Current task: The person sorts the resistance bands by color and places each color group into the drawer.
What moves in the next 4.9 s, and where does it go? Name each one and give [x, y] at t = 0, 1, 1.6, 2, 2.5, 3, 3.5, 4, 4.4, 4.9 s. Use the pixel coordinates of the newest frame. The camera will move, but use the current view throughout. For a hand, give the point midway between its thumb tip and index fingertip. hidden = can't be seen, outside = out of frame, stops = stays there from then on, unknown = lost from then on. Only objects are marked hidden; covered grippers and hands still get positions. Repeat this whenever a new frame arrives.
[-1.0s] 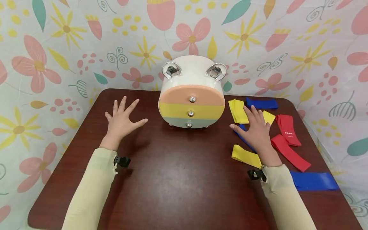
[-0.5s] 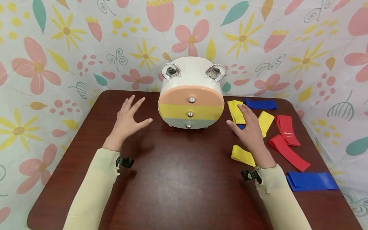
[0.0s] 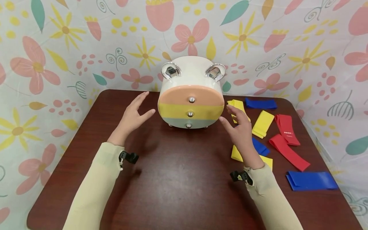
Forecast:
peach drawer with silver knob: [191, 96] [191, 96] [191, 96] [191, 96] [191, 96] [192, 96] [191, 100] [191, 103] [192, 107] [191, 110]
left hand: [157, 101] [166, 90] stops
right hand: [230, 111] [208, 105] [202, 103] [199, 101] [197, 101] [197, 100] [197, 104] [197, 111] [197, 116] [197, 123]

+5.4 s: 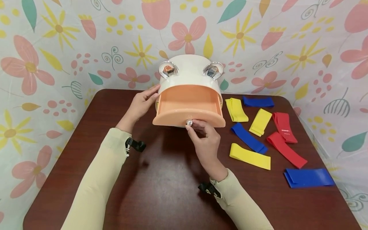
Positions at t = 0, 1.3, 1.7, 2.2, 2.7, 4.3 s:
right hand: [195, 125] [195, 128] [215, 125] [245, 127] [268, 144] [274, 156]

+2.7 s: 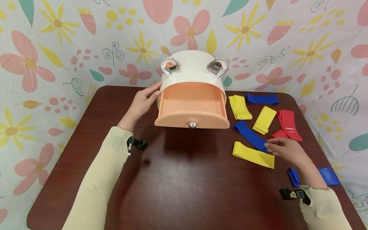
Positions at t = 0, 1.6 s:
right hand: [272, 143] [278, 155]

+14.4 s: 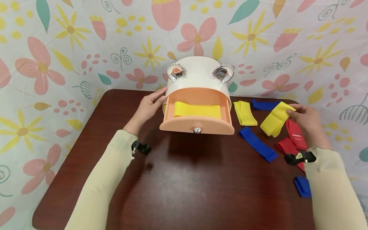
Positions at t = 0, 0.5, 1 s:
yellow resistance band: [277, 119] [282, 109] [286, 98]
right hand: [291, 108] [299, 94] [307, 80]

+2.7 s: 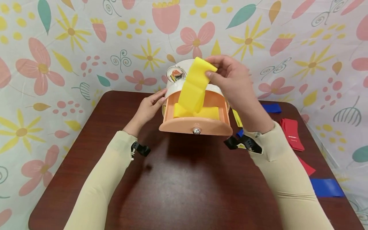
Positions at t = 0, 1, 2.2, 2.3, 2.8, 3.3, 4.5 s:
yellow resistance band: [195, 86] [191, 102] [208, 106] [208, 106] [211, 108] stops
right hand: [211, 66] [206, 90] [222, 105] [223, 105] [225, 108] [225, 107] [228, 111]

